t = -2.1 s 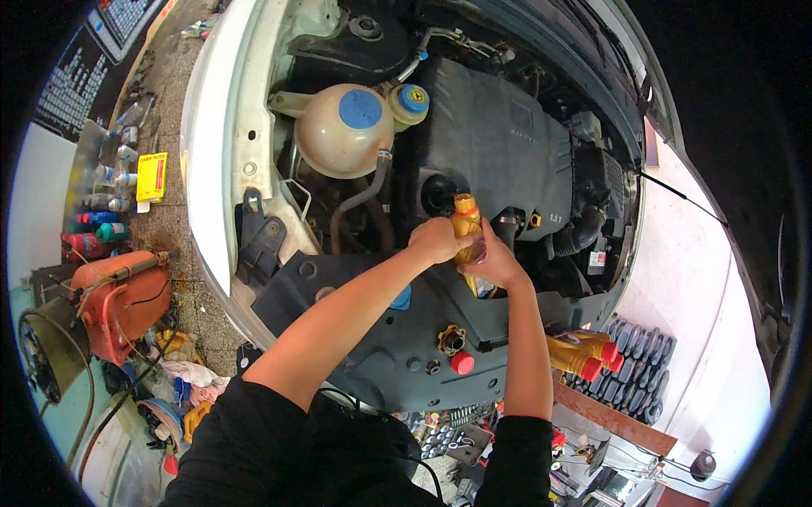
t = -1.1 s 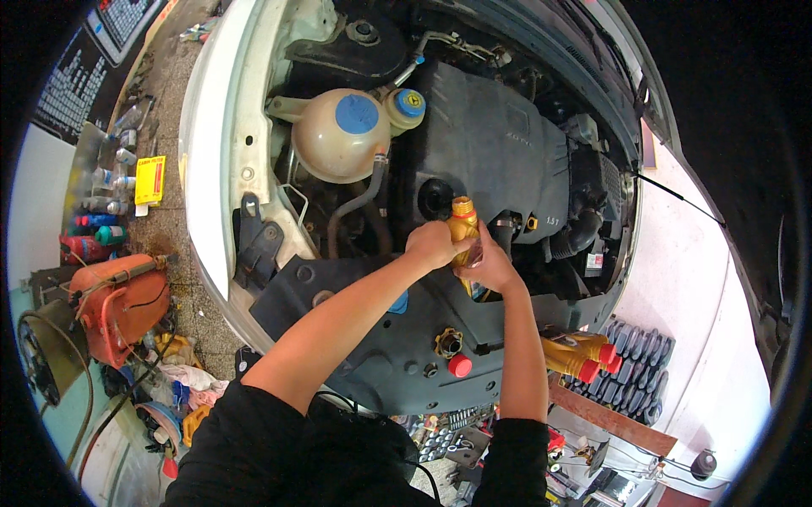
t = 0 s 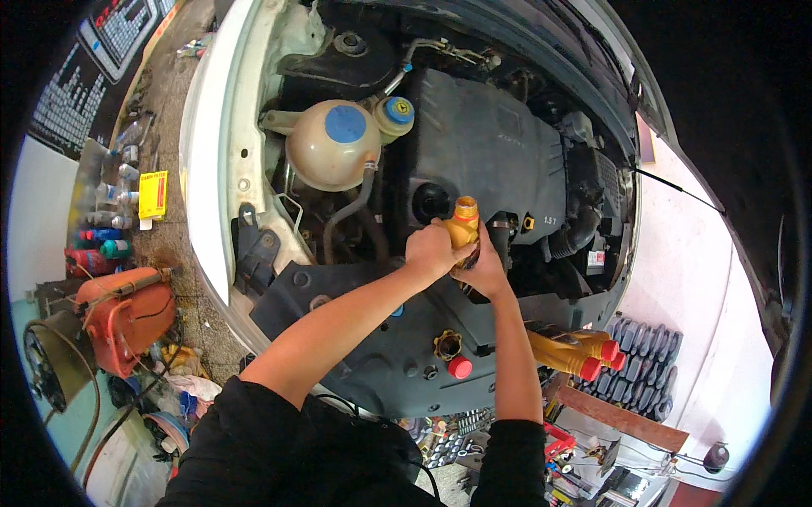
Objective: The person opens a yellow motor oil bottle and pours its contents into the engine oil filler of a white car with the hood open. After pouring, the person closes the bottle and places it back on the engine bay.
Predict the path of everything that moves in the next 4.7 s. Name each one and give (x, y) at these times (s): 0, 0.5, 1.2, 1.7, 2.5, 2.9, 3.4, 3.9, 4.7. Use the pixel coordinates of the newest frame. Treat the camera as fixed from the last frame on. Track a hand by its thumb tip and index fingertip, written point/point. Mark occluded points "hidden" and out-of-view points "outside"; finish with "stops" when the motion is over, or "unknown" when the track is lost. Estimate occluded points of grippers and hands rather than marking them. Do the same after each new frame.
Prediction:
yellow motor oil bottle: (466, 238) (488, 245) (517, 240) (504, 248) (489, 245) (488, 245) stops
left hand: (478, 249)/(437, 234) (498, 259)/(464, 241) (504, 269)/(498, 235) (500, 281)/(492, 247) (487, 274)/(479, 242) (486, 272)/(474, 241) (485, 269)/(469, 238) stops
right hand: (451, 268)/(478, 214) (477, 265)/(511, 212) (499, 263)/(542, 208) (493, 272)/(522, 212) (482, 268)/(505, 207) (480, 269)/(503, 207) stops

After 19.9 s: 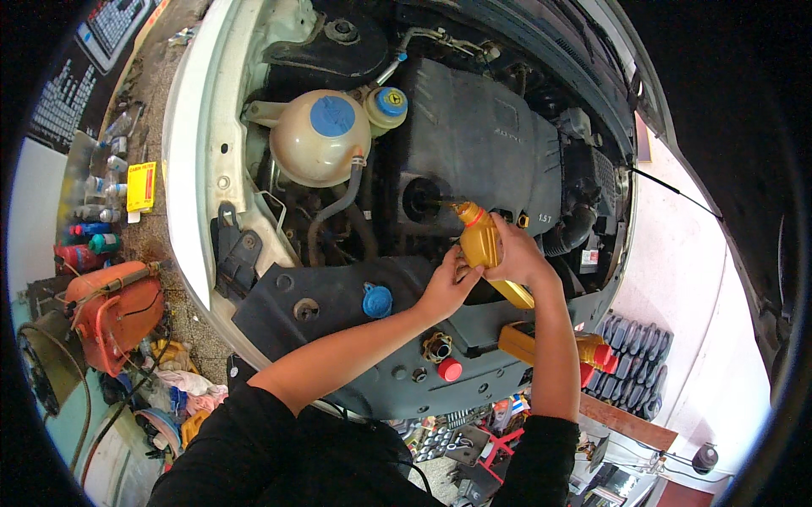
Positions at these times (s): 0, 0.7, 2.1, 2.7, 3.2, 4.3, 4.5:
yellow motor oil bottle: (490, 251) (490, 251) (487, 241) (483, 230) (480, 222) (482, 184) (489, 187)
left hand: (481, 269)/(470, 246) (481, 268)/(470, 243) (480, 259)/(465, 238) (469, 238)/(464, 231) (464, 232)/(458, 227) (472, 237)/(472, 221) (477, 239)/(482, 232)
right hand: (483, 275)/(496, 211) (484, 275)/(495, 211) (484, 264)/(483, 200) (477, 246)/(468, 198) (463, 238)/(456, 203) (441, 200)/(445, 185) (449, 204)/(452, 189)

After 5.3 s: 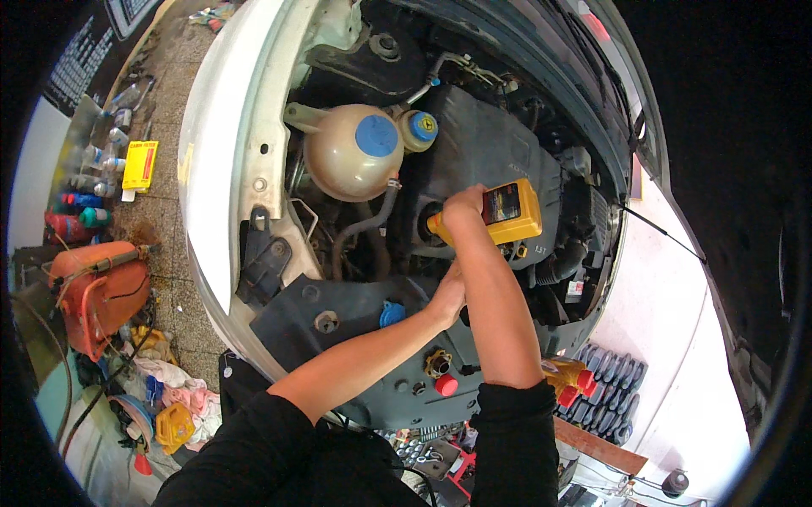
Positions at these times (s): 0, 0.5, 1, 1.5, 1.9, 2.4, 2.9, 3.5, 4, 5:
yellow motor oil bottle: (492, 215) (491, 214) (492, 215) (492, 214) (491, 214) (490, 214) (490, 214) (491, 221) (492, 239) (495, 255)
left hand: (483, 266)/(479, 249) (481, 266)/(480, 251) (482, 267)/(483, 254) (481, 268)/(483, 255) (482, 267)/(483, 255) (481, 266)/(481, 254) (479, 268)/(482, 255) (479, 269)/(477, 252) (478, 279)/(479, 258) (476, 284)/(480, 267)
right hand: (458, 225)/(458, 213) (458, 225)/(457, 213) (448, 224)/(457, 213) (451, 225)/(456, 215) (456, 226)/(459, 216) (449, 225)/(454, 213) (453, 226)/(455, 212) (454, 228)/(459, 214) (465, 236)/(458, 212) (476, 269)/(471, 218)

